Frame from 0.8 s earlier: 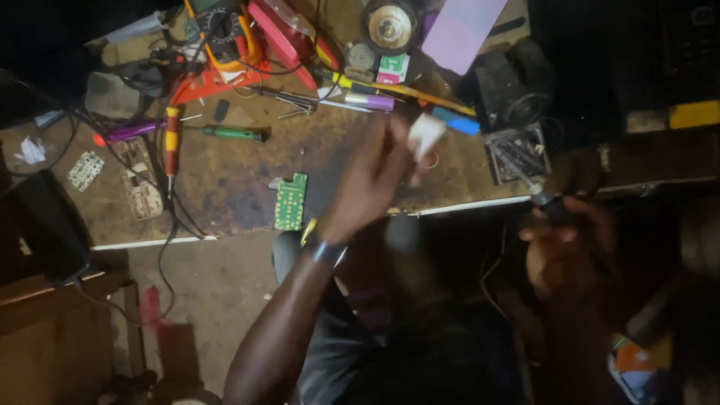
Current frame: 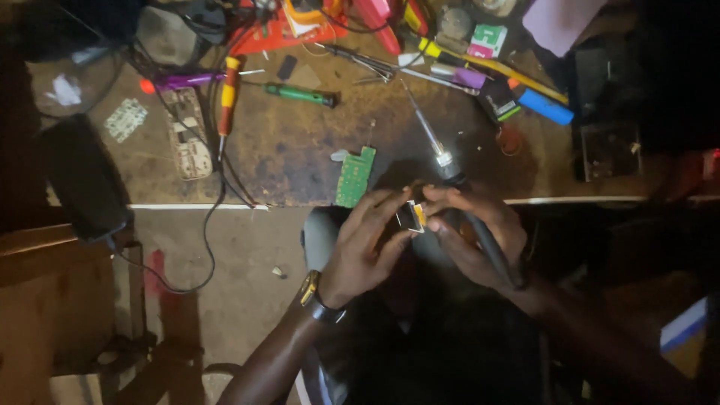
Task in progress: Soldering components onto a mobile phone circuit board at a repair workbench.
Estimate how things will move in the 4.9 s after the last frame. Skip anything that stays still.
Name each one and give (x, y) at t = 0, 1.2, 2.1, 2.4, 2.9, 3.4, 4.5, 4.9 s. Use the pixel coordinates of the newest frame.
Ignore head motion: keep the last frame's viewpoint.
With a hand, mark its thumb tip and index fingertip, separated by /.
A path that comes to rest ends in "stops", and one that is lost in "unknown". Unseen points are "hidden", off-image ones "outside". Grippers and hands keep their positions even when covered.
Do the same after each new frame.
soldering iron with black handle: (459, 186) (485, 193) (478, 194) (461, 208) (452, 213) (437, 215) stops
small phone LCD screen with orange ribbon: (411, 216) (397, 210) (364, 194) (369, 201) (347, 191) (342, 189) stops
left hand: (414, 233)/(409, 192) (404, 224)/(383, 194) (368, 208)/(346, 180) (378, 209)/(367, 183) (351, 208)/(357, 178) (342, 207)/(353, 184) (343, 203)/(347, 178) (342, 203)/(348, 179)
right hand: (434, 230)/(447, 194) (493, 223)/(495, 184) (489, 218)/(494, 192) (476, 230)/(475, 205) (470, 230)/(466, 209) (449, 239)/(446, 216) stops

